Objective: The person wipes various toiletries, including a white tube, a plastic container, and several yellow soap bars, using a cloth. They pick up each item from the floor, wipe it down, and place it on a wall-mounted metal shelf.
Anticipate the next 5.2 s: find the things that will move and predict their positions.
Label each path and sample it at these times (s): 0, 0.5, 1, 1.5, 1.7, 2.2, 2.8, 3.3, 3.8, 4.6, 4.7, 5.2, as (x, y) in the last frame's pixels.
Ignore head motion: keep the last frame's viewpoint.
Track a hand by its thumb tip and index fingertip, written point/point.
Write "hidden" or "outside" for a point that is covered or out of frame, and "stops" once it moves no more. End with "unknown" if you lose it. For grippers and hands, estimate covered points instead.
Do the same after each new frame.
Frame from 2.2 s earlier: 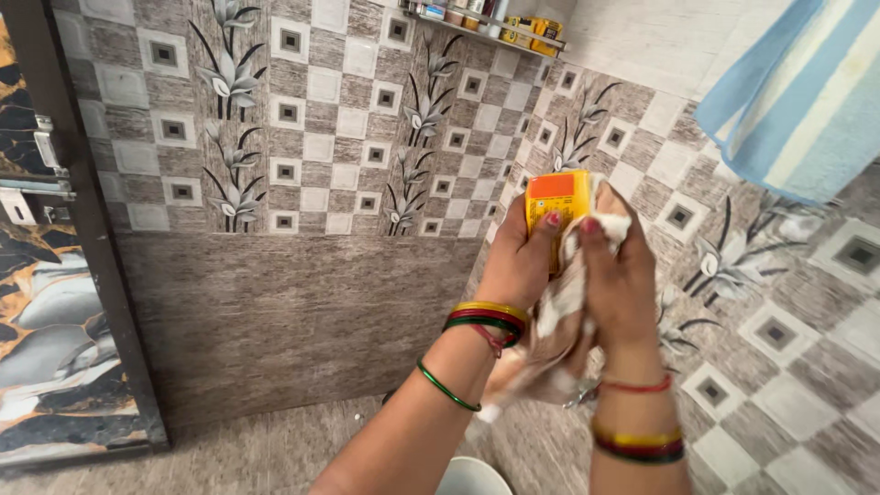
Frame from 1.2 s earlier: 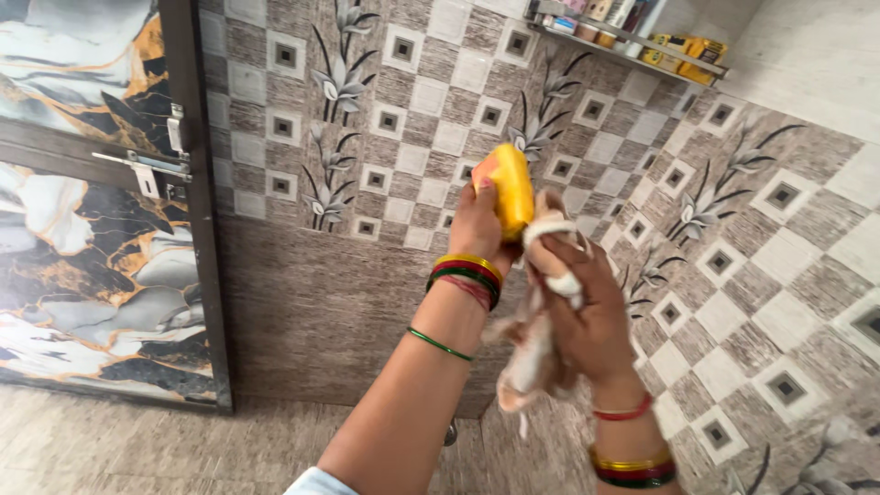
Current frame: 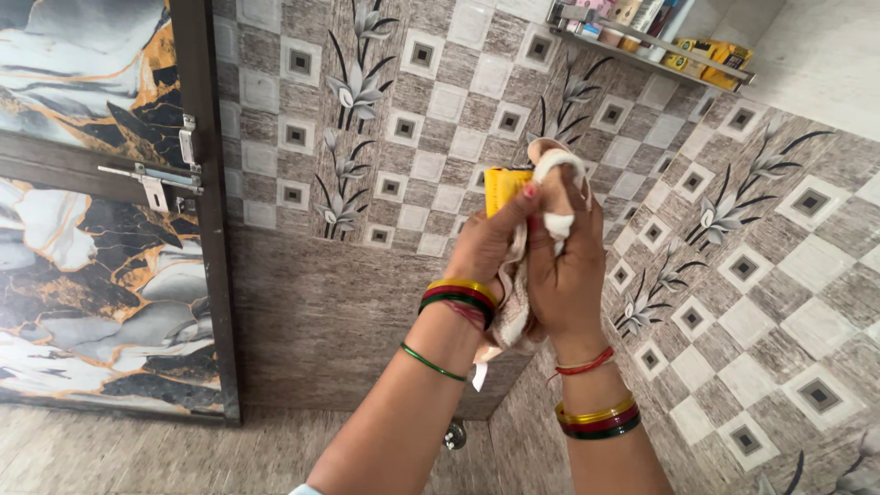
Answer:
peach and white striped cloth: (533, 254) (530, 278) (514, 308) (527, 276) (560, 247) (609, 155) (604, 130) (606, 124) (605, 125) (596, 161) (591, 163) (708, 195)
yellow wrapped soap bar: (506, 194) (493, 201) (500, 197) (512, 150) (588, 94) (755, 53) (708, 32) (678, 47) (685, 46) stops
left hand: (527, 190)/(540, 195) (486, 163)/(513, 176) (490, 161)/(515, 171) (495, 120)/(523, 139) (566, 76)/(595, 96) (651, 90)/(667, 66) (635, 82)/(647, 54) (633, 84)/(648, 54) (629, 85)/(645, 56) (633, 100)/(649, 81) (645, 90)/(664, 73) (770, 107)/(798, 64)
right hand: (538, 214)/(563, 168) (573, 204)/(560, 169) (554, 199)/(535, 175) (539, 191)/(558, 138) (570, 147)/(601, 91) (739, 74)/(779, 51) (719, 18)/(738, 18) (678, 41)/(697, 44) (724, 74)/(741, 54) (690, 120)/(718, 84) (689, 114)/(716, 73) (796, 137)/(824, 116)

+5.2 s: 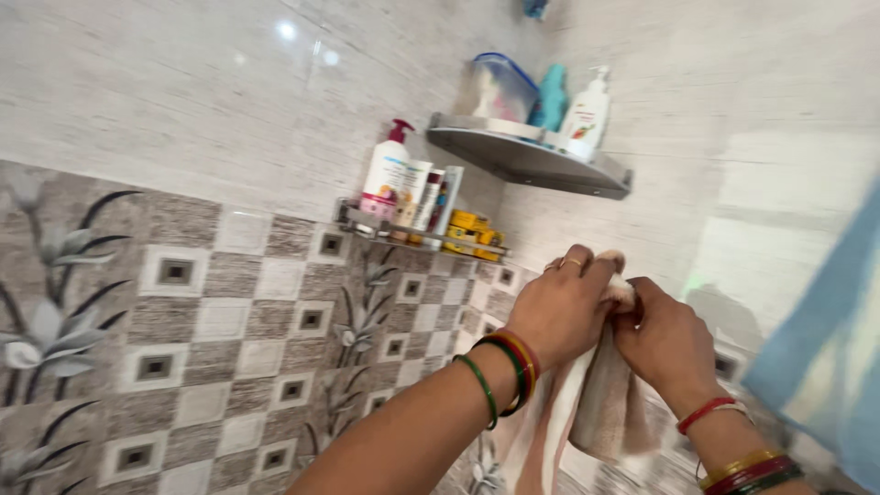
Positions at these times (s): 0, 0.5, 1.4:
peach and white striped cloth: (584, 385) outside hidden
left hand: (611, 303)/(617, 266) outside/(851, 446) unknown
right hand: (620, 314)/(627, 291) outside unknown

